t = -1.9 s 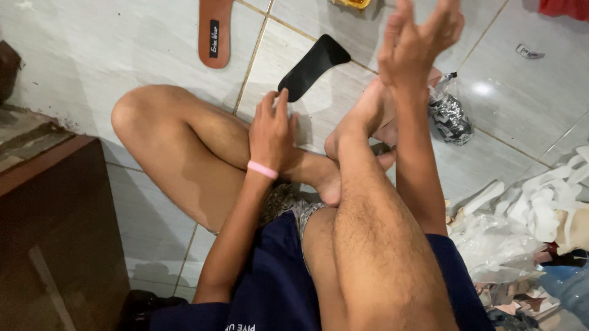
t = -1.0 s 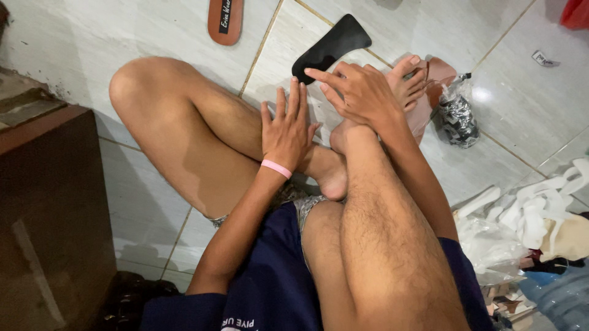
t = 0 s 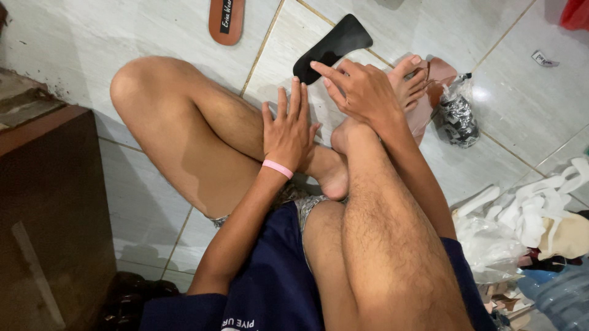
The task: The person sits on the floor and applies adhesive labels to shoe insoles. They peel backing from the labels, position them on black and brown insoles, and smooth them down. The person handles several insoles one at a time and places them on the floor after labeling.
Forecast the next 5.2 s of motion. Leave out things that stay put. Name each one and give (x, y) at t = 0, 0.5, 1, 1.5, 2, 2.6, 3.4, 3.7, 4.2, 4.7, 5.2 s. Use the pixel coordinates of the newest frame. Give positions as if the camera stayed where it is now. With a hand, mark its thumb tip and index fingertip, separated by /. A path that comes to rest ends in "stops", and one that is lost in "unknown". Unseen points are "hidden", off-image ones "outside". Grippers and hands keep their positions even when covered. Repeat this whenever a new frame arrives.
right hand: (326, 81)/(314, 62) (322, 85)/(308, 68) (321, 85)/(309, 67) (326, 79)/(317, 60) (333, 72)/(324, 52) (333, 71)/(325, 52) (330, 75)/(321, 56) (331, 71)/(323, 53) (321, 82)/(310, 64) (325, 76)/(315, 59) (330, 71)/(321, 53)

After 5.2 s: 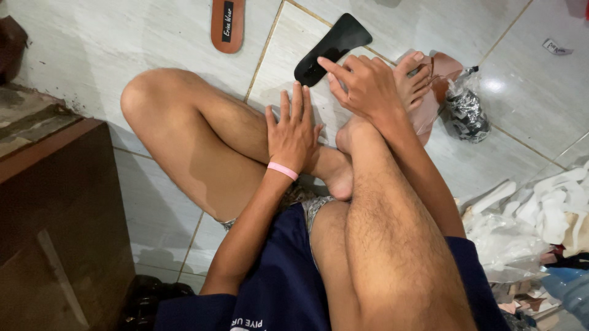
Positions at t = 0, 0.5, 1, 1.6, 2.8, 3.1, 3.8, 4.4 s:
clear plastic bag of labels: (468, 111) (468, 111) (457, 96) (427, 115) (418, 132) (418, 133) stops
left hand: (320, 127)/(304, 87) (321, 123)/(304, 89) (340, 120)/(337, 104) (417, 113)/(422, 100) (397, 116)/(404, 101) (400, 118)/(416, 96) (405, 118)/(433, 83) (416, 118)/(446, 98)
right hand: (332, 73)/(322, 56) (416, 80)/(454, 56) (443, 111)/(476, 87) (403, 117)/(445, 87) (401, 141)/(451, 109) (406, 137)/(451, 110) (405, 137)/(446, 111) (402, 140)/(446, 112)

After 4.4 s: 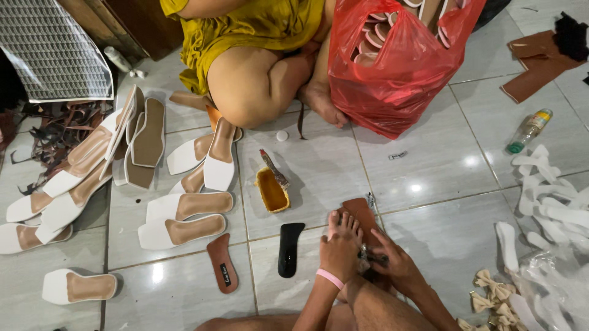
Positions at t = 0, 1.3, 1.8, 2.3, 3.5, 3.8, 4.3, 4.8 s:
clear plastic bag of labels: (373, 257) (371, 235) (369, 235) (369, 239) (399, 217) (382, 209) (384, 216) (384, 216)
black label with white lettering: hidden hidden hidden hidden (304, 259) (287, 277) (292, 272) (320, 252)
left hand: (355, 249)/(359, 226) (359, 236)/(359, 229) (361, 235)/(356, 227) (354, 236)/(354, 233) (295, 265)/(291, 262) (282, 278)/(279, 277) (285, 282)/(283, 278) (310, 260)/(309, 256)
right hand: (372, 267)/(375, 230) (370, 245)/(382, 209) (369, 242)/(376, 208) (368, 248)/(376, 216) (407, 214)/(410, 211) (383, 217)/(385, 205) (308, 255)/(301, 242) (333, 255)/(325, 225)

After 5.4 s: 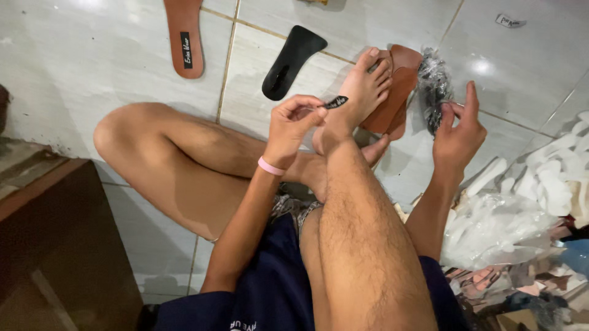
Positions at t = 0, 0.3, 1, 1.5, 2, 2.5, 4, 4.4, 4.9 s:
black label with white lettering: (336, 102) (347, 124) (331, 121) (331, 118) (331, 121) (314, 106) (321, 85) (309, 96) (295, 96)
small label backing strip: (457, 106) (427, 106) (357, 107) (443, 87) (546, 63) stops
left hand: (323, 114)/(323, 105) (336, 132)/(335, 126) (321, 130)/(321, 124) (319, 129)/(319, 122) (322, 130)/(322, 123) (307, 112)/(307, 103) (201, 64)/(185, 48) (300, 108)/(299, 101) (286, 101)/(289, 99)
right hand: (445, 106)/(473, 82) (449, 110)/(482, 87) (356, 125)/(364, 101) (427, 117)/(457, 91) (496, 178)/(550, 133) (324, 99)/(325, 70) (329, 71)/(336, 50) (311, 82)/(320, 56) (300, 93)/(306, 60)

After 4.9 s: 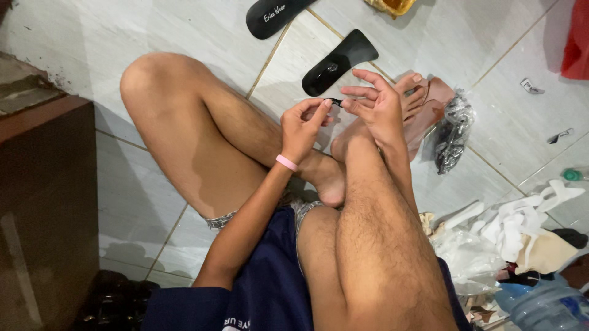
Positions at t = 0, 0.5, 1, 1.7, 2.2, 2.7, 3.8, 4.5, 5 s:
black label with white lettering: (336, 102) (336, 93) (337, 95) (338, 92) (333, 81) (324, 80) stops
left hand: (327, 104)/(328, 103) (322, 101)/(323, 98) (322, 102)/(324, 98) (324, 99)/(325, 96) (306, 123)/(305, 100) (319, 138)/(306, 98) (319, 128)/(312, 89) stops
right hand: (344, 101)/(356, 72) (341, 101)/(350, 73) (341, 99)/(342, 86) (347, 91)/(348, 85) (341, 80)/(366, 46) (328, 78)/(355, 42) (328, 74)/(348, 41) (335, 68)/(350, 42) (331, 72)/(347, 42)

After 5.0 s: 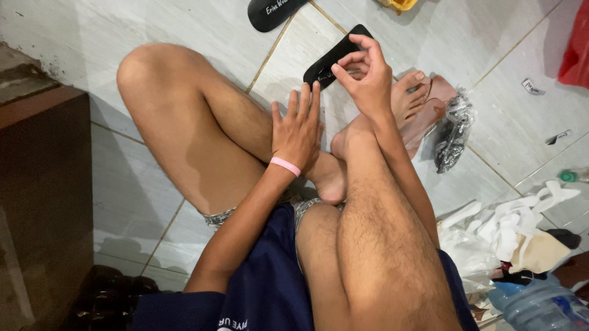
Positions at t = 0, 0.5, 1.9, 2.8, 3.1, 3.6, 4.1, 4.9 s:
left hand: (319, 125)/(313, 84) (319, 125)/(314, 84) (313, 130)/(309, 99) (318, 121)/(313, 82) (318, 122)/(313, 82) (318, 123)/(314, 83) stops

